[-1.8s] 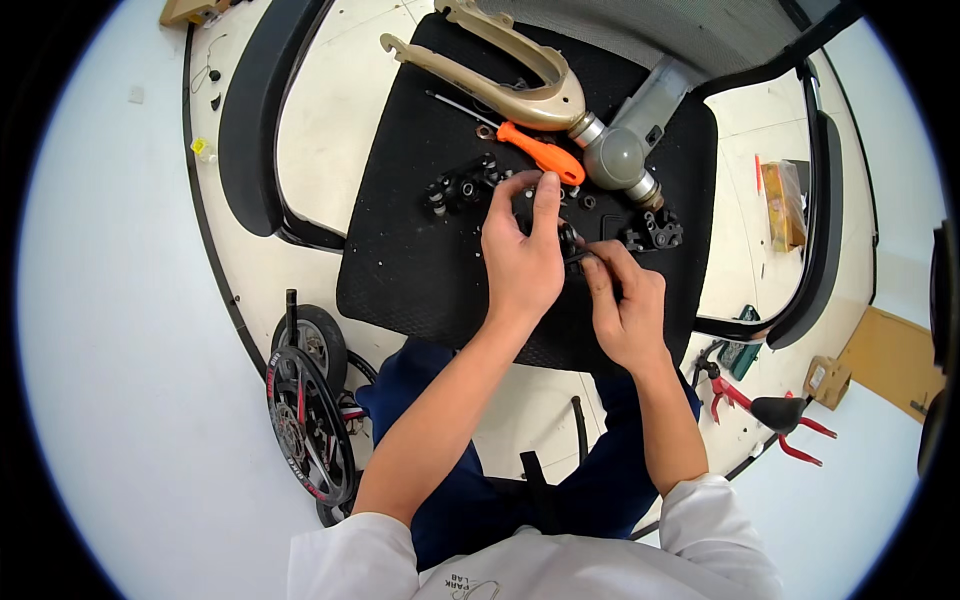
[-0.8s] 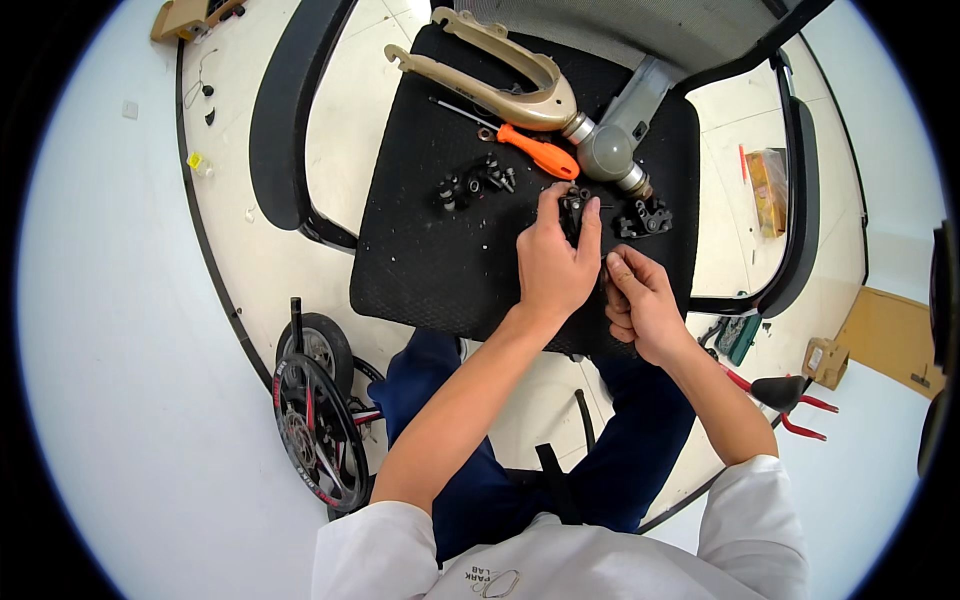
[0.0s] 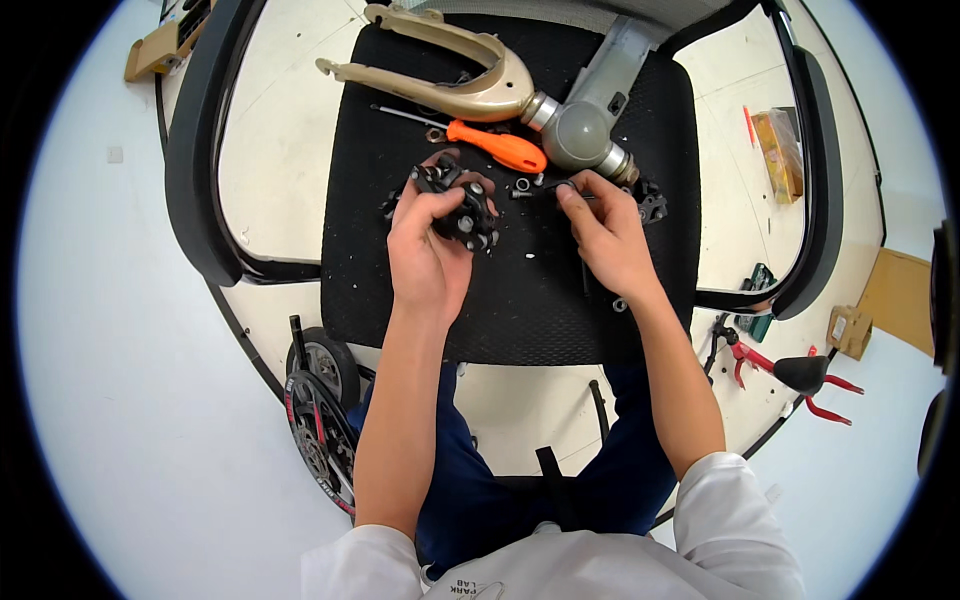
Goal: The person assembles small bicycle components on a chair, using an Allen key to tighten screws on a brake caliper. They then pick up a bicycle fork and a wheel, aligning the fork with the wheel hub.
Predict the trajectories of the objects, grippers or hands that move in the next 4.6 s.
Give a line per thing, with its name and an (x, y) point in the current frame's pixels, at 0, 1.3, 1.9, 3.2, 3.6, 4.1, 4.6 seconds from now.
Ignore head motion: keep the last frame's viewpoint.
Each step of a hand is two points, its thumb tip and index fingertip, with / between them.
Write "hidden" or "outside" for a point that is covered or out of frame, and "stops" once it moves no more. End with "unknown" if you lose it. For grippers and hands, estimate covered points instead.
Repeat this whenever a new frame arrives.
black brake caliper: (459, 207) (538, 240) (548, 243) (537, 230) (534, 254) (531, 308) (496, 262)
large black Allen key: (554, 186) (605, 214) hidden (608, 294) (580, 283) (579, 253) (527, 272)
silver bolt: (521, 193) (549, 199) (547, 184) (551, 220) hidden hidden hidden
left hand: (447, 190)/(456, 156) (515, 198)/(555, 182) (542, 190)/(566, 194) (567, 222)/(542, 180) (564, 230)/(559, 228) (570, 268)/(574, 284) (500, 194)/(529, 221)
right hand: (559, 194)/(562, 206) (565, 204)/(561, 186) (564, 188)/(564, 205) (590, 217)/(593, 259) (606, 261)/(599, 231) (626, 269)/(610, 242) (513, 380)/(499, 342)

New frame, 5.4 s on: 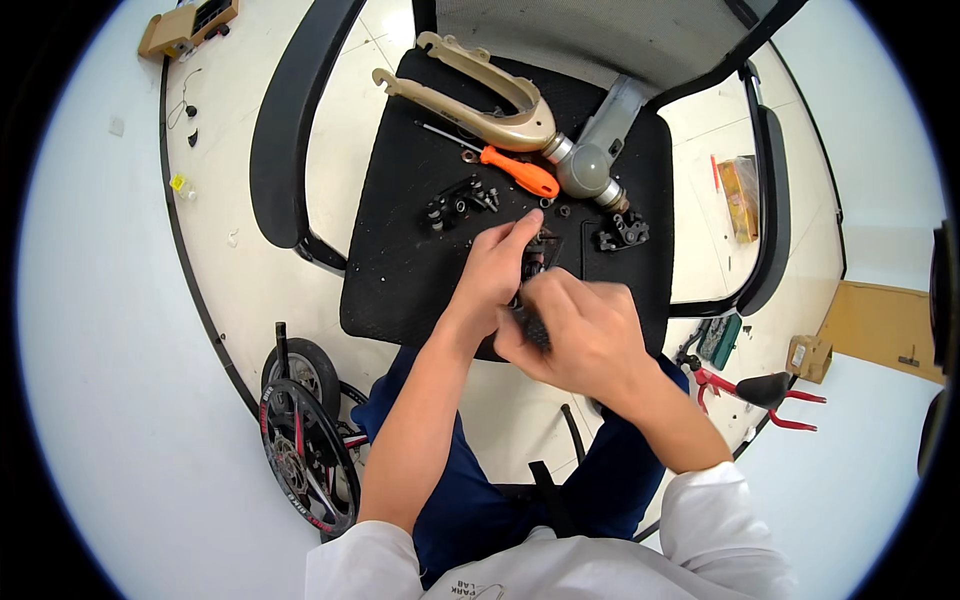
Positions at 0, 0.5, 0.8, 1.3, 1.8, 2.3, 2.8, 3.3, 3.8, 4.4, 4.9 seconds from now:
black brake caliper: (533, 258) (503, 244) (508, 247) (516, 252) (533, 269) (510, 238) (537, 250) (531, 247) (543, 245) (512, 256) (536, 281)
large black Allen key: (549, 247) (556, 218) (561, 222) (569, 229) (563, 237) (556, 246) (612, 230) hidden hidden (573, 195) (545, 221)
left hand: (540, 218)/(549, 237) (485, 183)/(525, 216) (515, 205)/(549, 243) (492, 190)/(543, 217) (527, 219)/(536, 257) (501, 216)/(525, 204) (540, 256)/(558, 228) (543, 256)/(541, 246) (549, 249)/(558, 247) (519, 242)/(532, 253) (548, 259)/(560, 265)
right hand: (514, 318)/(537, 312) (576, 242)/(592, 259) (526, 260)/(548, 266) (601, 234)/(595, 275) (551, 205)/(581, 209) (562, 298)/(561, 334) (627, 154)/(631, 188) (568, 217)/(581, 226) (513, 277)/(543, 287) (573, 133)/(575, 150) (518, 193)/(542, 190)

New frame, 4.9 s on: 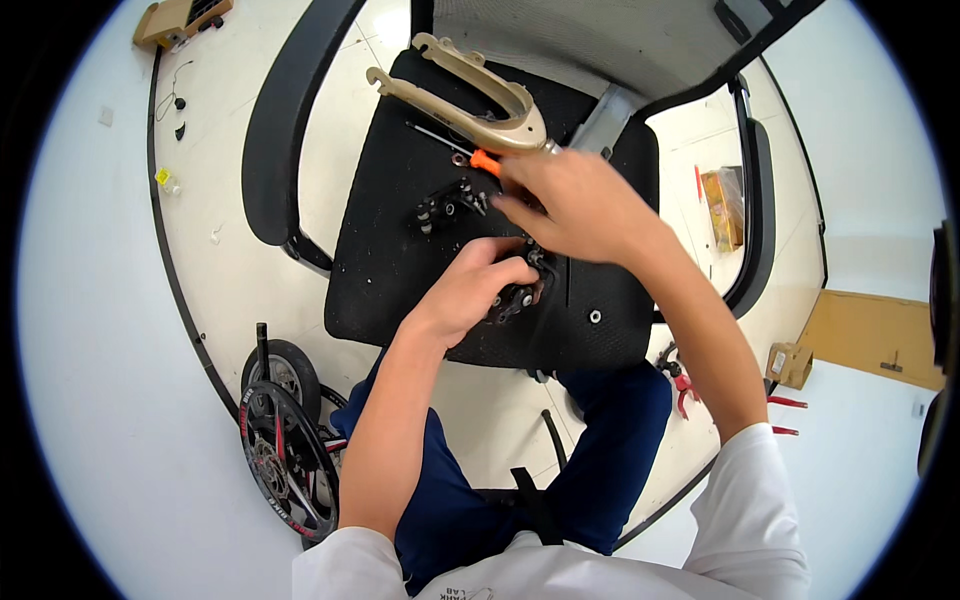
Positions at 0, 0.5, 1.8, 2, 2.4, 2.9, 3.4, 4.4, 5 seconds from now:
black brake caliper: (521, 288) (533, 246) (595, 522) (630, 548) (629, 553) outside outside (630, 597) hidden
large black Allen key: (531, 228) (469, 301) (657, 525) (670, 540) outside outside hidden hidden outside
left hand: (533, 266)/(544, 272) (522, 243)/(534, 251) (624, 496)/(630, 497) (653, 540)/(653, 527) (651, 556)/(668, 514) outside/(682, 593) outside/(680, 577) (651, 598)/(666, 566) outside/(621, 599)
right hand: (505, 200)/(529, 198) (504, 311)/(506, 293) (637, 572)/(645, 559) (690, 559)/(701, 558) outside (717, 591)/outside (751, 595)/(815, 580) outside outside

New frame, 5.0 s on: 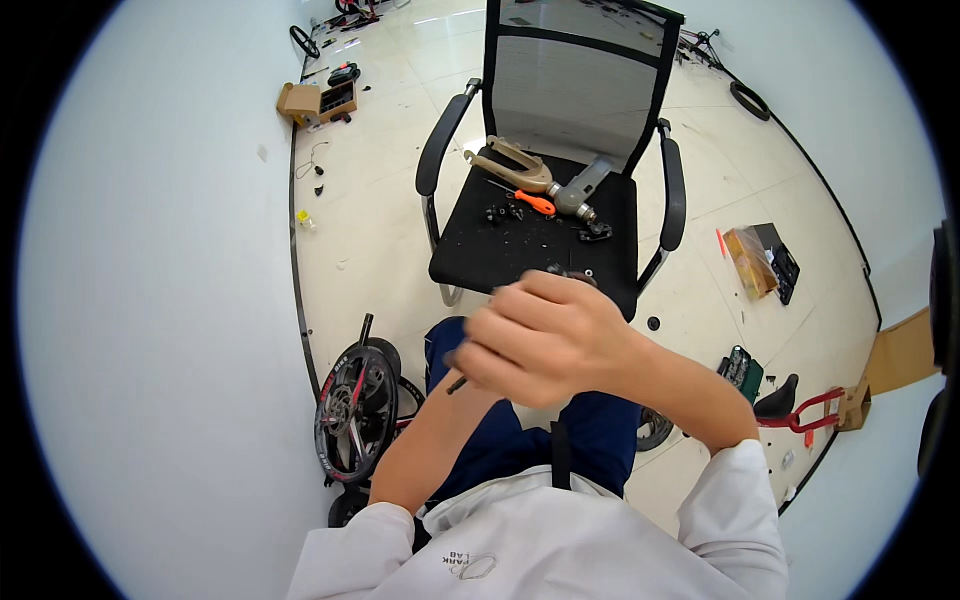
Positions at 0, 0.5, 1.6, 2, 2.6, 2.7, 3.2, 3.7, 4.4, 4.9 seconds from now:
black brake caliper: hidden hidden (567, 369) (543, 333) (540, 327) (533, 327) (553, 287) (522, 241) (529, 220) (533, 217)
large black Allen key: (458, 384) hidden (578, 313) hidden hidden hidden hidden (541, 203) hidden hidden
left hand: (528, 288)/(554, 284) (560, 330)/(589, 345) (577, 356)/(600, 350) (556, 318)/(563, 321) (564, 332)/(557, 334) (558, 330)/(555, 330) (564, 289)/(559, 292) (532, 239)/(533, 236) (522, 218)/(530, 211) (531, 217)/(535, 208)
right hand: (466, 353)/(499, 342) (506, 453)/(464, 366) (523, 183)/(563, 231) (464, 221)/(499, 255) (493, 245)/(497, 269) (483, 260)/(497, 285) (547, 262)/(557, 255) (556, 231)/(554, 216) (536, 235)/(543, 224) (541, 233)/(545, 223)

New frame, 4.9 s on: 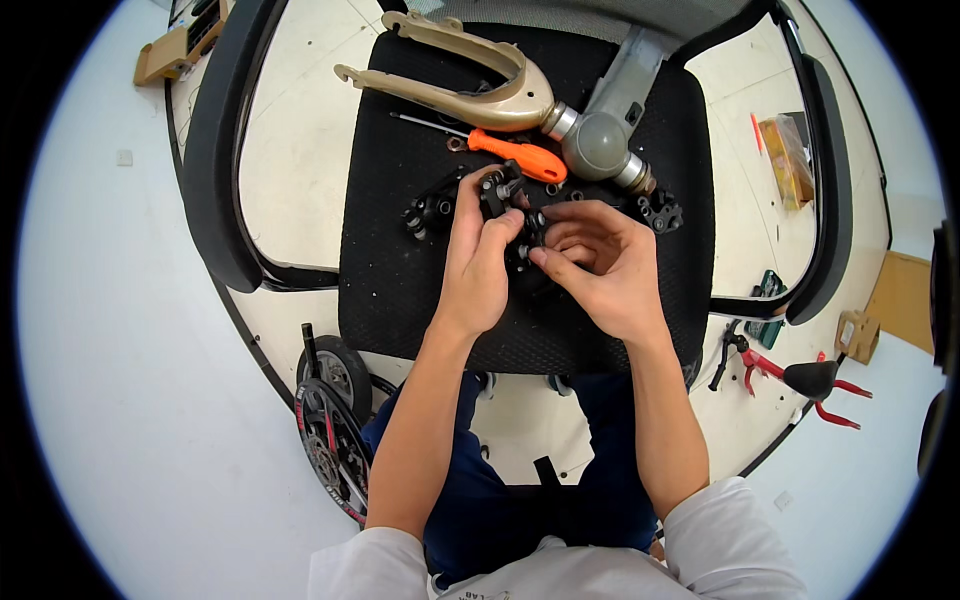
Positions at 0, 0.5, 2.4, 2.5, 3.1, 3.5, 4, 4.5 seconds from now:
black brake caliper: (514, 214) (506, 217) (477, 219) (477, 218) (513, 232) (498, 236) (498, 236) (490, 241)
silver bolt: hidden hidden hidden hidden (574, 185) (552, 203) (529, 234) (538, 226)
small metal ring washer: (552, 189) (552, 189) hidden hidden (579, 189) (558, 202) (556, 220) (556, 235)
left hand: (509, 212)/(514, 175) (483, 200)/(508, 181) (466, 210)/(488, 174) (466, 209)/(487, 174) (521, 243)/(517, 206) (536, 216)/(533, 202) (514, 245)/(514, 234) (516, 249)/(496, 214)
right hand: (538, 258)/(545, 221) (544, 249)/(540, 212) (559, 194)/(573, 186) (560, 194)/(572, 186) (592, 185)/(575, 178) (568, 203)/(553, 189) (566, 223)/(563, 207) (595, 212)/(594, 203)

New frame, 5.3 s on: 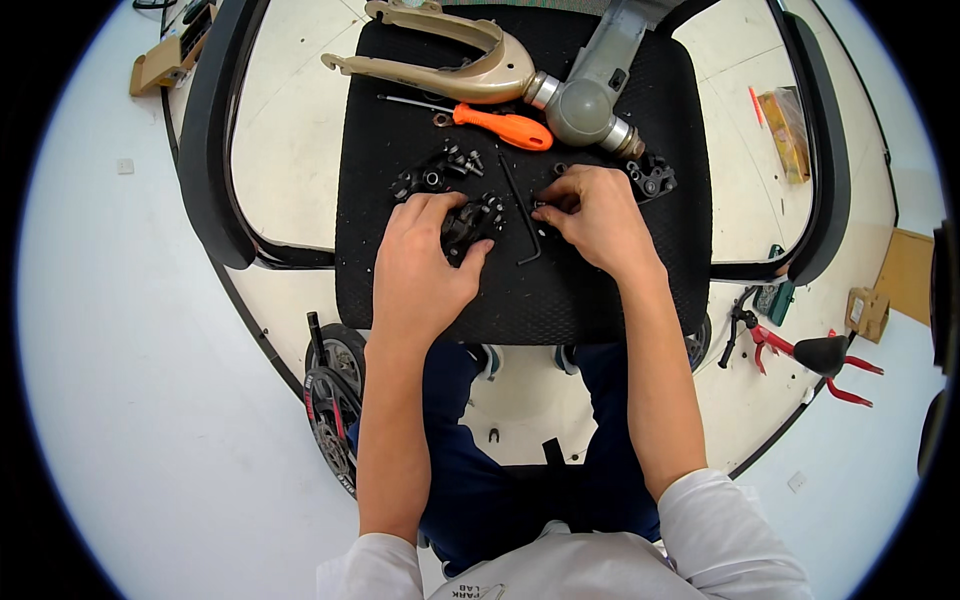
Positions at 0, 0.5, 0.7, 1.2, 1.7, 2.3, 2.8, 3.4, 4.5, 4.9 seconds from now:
black brake caliper: (473, 223) (475, 223) (473, 223) (445, 212) (431, 197) (463, 170) (452, 178) (478, 173) (494, 184) (501, 189)
large black Allen key: (522, 210) (522, 210) (522, 210) (522, 210) (528, 196) (538, 171) (544, 163) hidden hidden hidden
silver bolt: hidden hidden hidden (563, 196) (537, 178) (537, 178) (537, 178) hidden (514, 230) hidden
small metal ring washer: (537, 207) (528, 173) (523, 158) (523, 158) (523, 158) (523, 158) (523, 158) (523, 158) (523, 158) hidden
left hand: (479, 242)/(460, 202) (483, 244)/(462, 201) (482, 244)/(461, 201) (432, 175)/(451, 178) (411, 179)/(444, 168) (472, 188)/(476, 152) (440, 179)/(459, 153) (455, 179)/(486, 145) (458, 167)/(544, 151) (463, 167)/(548, 162)
right hand: (547, 213)/(548, 196) (587, 148)/(584, 141) (646, 123)/(641, 117) (567, 204)/(569, 188) (545, 213)/(559, 209) (502, 214)/(501, 184) (564, 183)/(558, 174) (545, 213)/(547, 196) (530, 229)/(527, 220) (547, 223)/(540, 227)

